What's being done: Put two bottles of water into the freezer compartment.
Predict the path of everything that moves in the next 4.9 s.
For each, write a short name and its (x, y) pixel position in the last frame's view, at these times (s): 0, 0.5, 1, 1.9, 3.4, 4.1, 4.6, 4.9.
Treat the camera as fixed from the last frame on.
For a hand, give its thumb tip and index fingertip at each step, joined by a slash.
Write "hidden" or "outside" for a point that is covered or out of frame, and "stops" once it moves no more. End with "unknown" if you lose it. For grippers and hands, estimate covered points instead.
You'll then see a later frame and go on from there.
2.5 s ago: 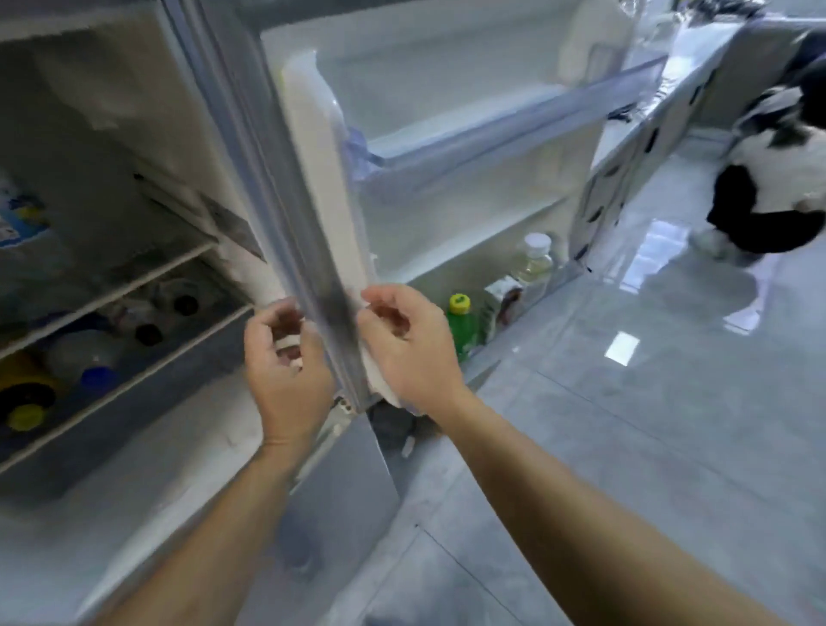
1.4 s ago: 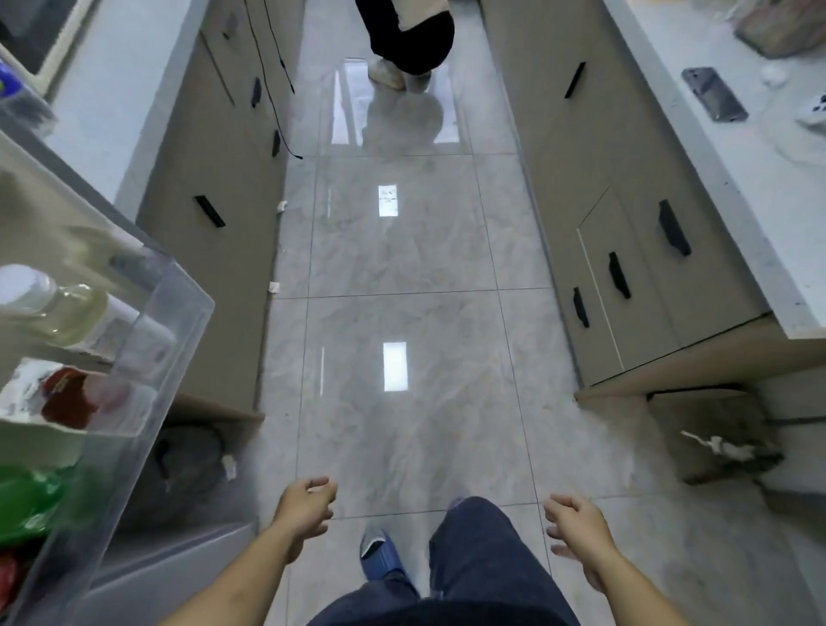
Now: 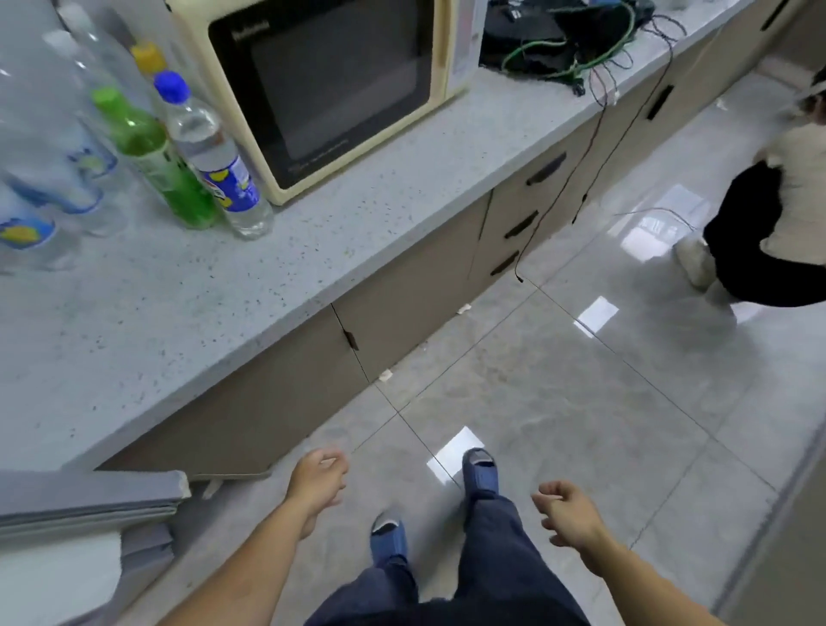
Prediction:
clear water bottle with white cap and blue label: (21, 219) (21, 219) (21, 219) (40, 239) (220, 408) outside outside outside
clear water bottle with white cap and blue label: (62, 181) (62, 181) (62, 181) (91, 209) (258, 307) outside outside outside
left hand: (339, 461)/(346, 457) (317, 402)/(317, 401) (29, 218)/(2, 221) outside (168, 374)/(209, 361) outside outside outside
right hand: (536, 499)/(539, 500) (423, 340)/(418, 335) (45, 169)/(39, 148) (42, 165)/(38, 150) (227, 276)/(227, 310) outside outside outside

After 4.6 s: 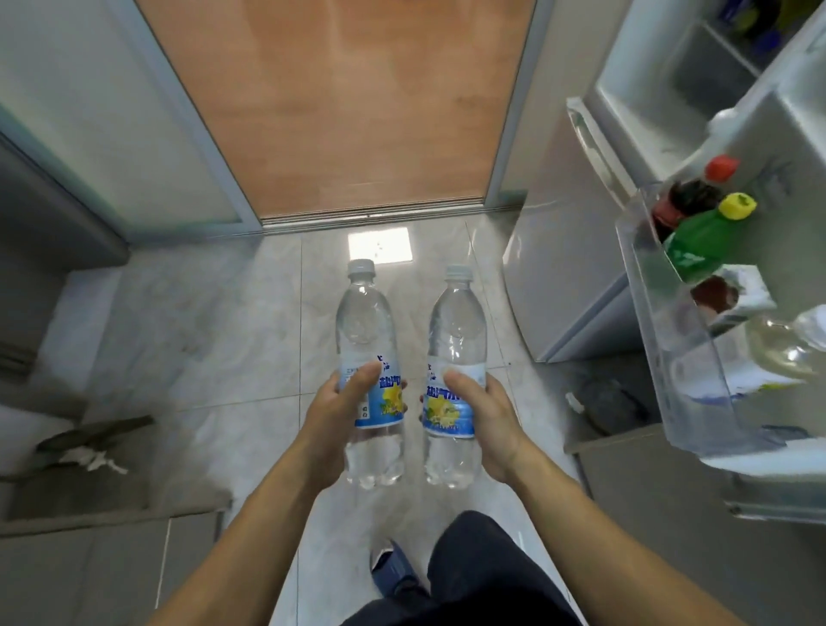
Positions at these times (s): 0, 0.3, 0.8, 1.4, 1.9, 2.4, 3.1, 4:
clear water bottle with white cap and blue label: (369, 381) (398, 259) (484, 106) (572, 9) outside outside outside outside
clear water bottle with white cap and blue label: (456, 383) (457, 254) (536, 93) (606, 4) outside outside outside outside
left hand: (380, 362)/(386, 364) (407, 246)/(411, 262) (496, 98)/(492, 126) outside/(585, 35) outside outside outside outside
right hand: (441, 376)/(433, 375) (447, 257)/(438, 262) (527, 113)/(516, 118) (600, 27)/(602, 46) outside outside outside outside

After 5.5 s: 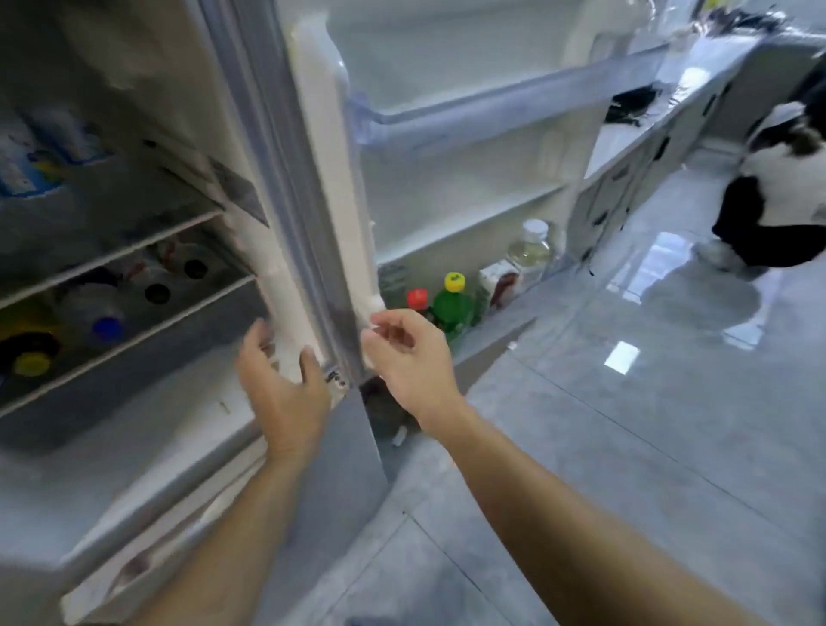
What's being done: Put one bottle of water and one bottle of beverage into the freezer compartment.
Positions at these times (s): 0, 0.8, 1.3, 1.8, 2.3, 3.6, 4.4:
left hand: (304, 348)/(261, 323) (500, 499)/(486, 486) (599, 427)/(587, 422) (580, 389)/(571, 394) (585, 287)/(589, 286) (464, 134)/(454, 133) (386, 120)/(374, 131)
right hand: (365, 335)/(369, 325) (734, 580)/(737, 583) outside (798, 392)/(797, 398) (711, 294)/(715, 296) (524, 109)/(518, 87) (465, 123)/(469, 121)

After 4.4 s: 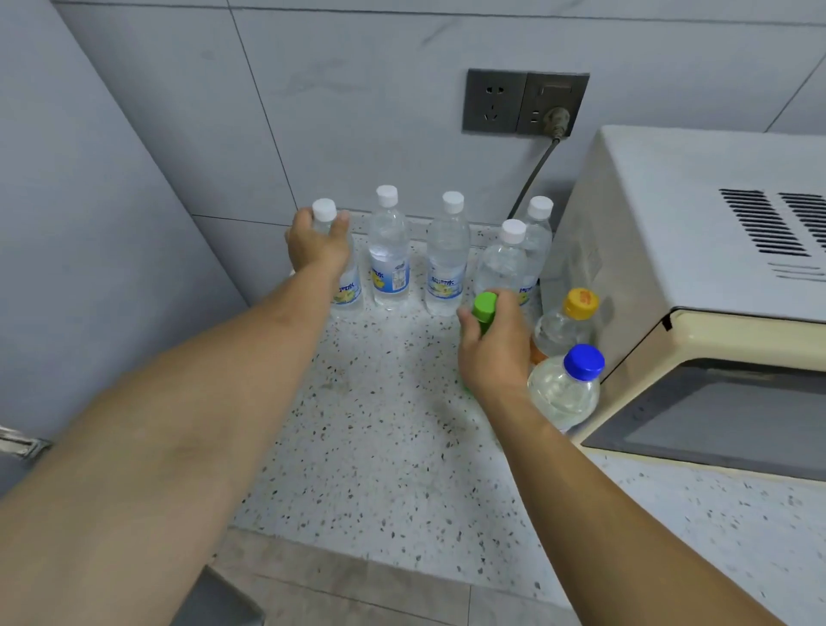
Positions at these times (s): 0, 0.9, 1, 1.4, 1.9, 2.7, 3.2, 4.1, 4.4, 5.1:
clear water bottle with white cap and blue label: (337, 262) (360, 395) (358, 398) (344, 547) outside outside outside outside outside outside
green tea bottle with green cap: (483, 329) (465, 439) (466, 437) (460, 484) outside outside outside outside outside outside
left hand: (344, 212)/(326, 217) (387, 438)/(344, 390) (387, 441)/(344, 399) (352, 598)/(334, 546) outside unknown
right hand: (465, 307)/(481, 310) (422, 478)/(472, 421) (425, 482)/(475, 433) (430, 541)/(450, 509) outside outside outside outside outside outside

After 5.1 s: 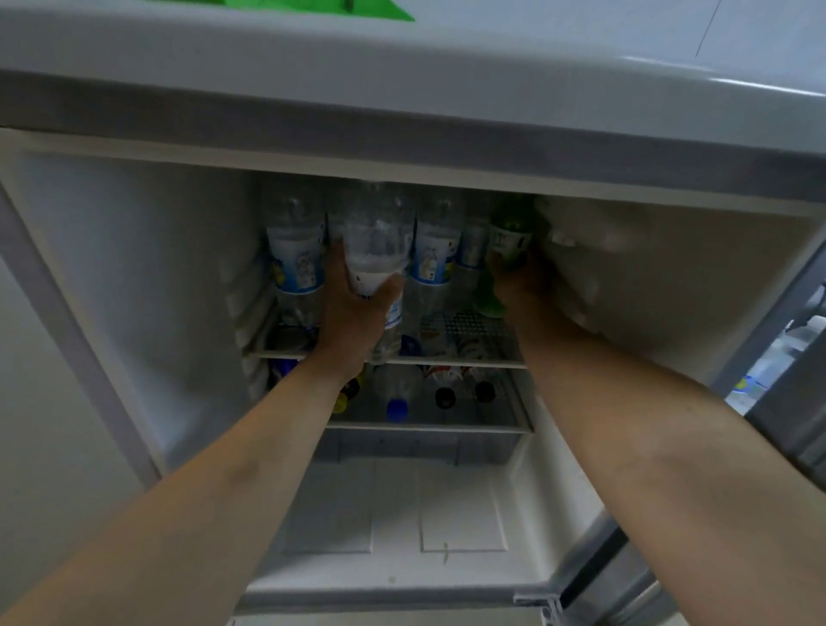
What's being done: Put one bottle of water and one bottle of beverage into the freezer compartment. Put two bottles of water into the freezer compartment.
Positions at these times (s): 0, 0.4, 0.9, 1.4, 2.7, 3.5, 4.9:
clear water bottle with white cap and blue label: (297, 256) (297, 256) (297, 256) (297, 256) (284, 250) (283, 274) hidden
clear water bottle with white cap and blue label: (378, 268) (382, 264) (409, 267) (477, 265) (474, 251) (489, 273) hidden
left hand: (396, 278)/(358, 237) (404, 277)/(369, 235) (427, 300)/(397, 258) (454, 324)/(439, 266) (332, 308)/(305, 291) (502, 460)/(499, 431) outside
right hand: (490, 252)/(518, 247) (484, 263)/(509, 255) (490, 279)/(510, 269) (451, 284)/(469, 271) (455, 282)/(484, 276) (566, 454)/(571, 444) unknown

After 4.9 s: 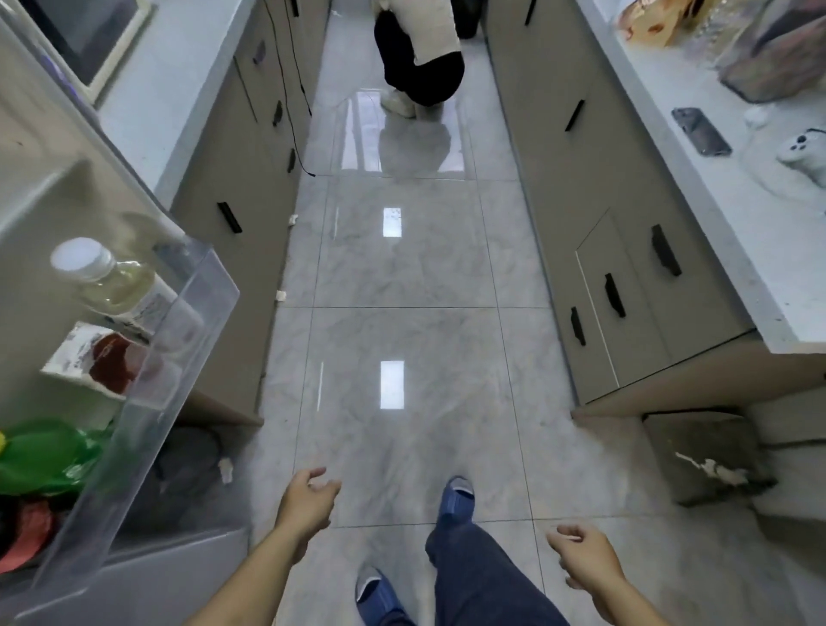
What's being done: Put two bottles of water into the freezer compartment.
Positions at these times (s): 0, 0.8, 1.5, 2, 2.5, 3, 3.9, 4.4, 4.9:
clear water bottle with white cap and blue label: hidden hidden outside outside outside outside outside (29, 159) (27, 195)
clear water bottle with white cap and blue label: hidden hidden outside outside outside outside (10, 120) (40, 131) (52, 146)
left hand: (335, 482)/(326, 471) (336, 347)/(330, 356) (282, 235)/(286, 238) (224, 194)/(225, 198) outside outside outside outside (58, 124)/(17, 150)
right hand: (549, 542)/(556, 539) (482, 261)/(487, 270) (407, 186)/(414, 189) (262, 131)/(263, 136) outside outside outside (26, 59)/outside (65, 113)/(36, 85)

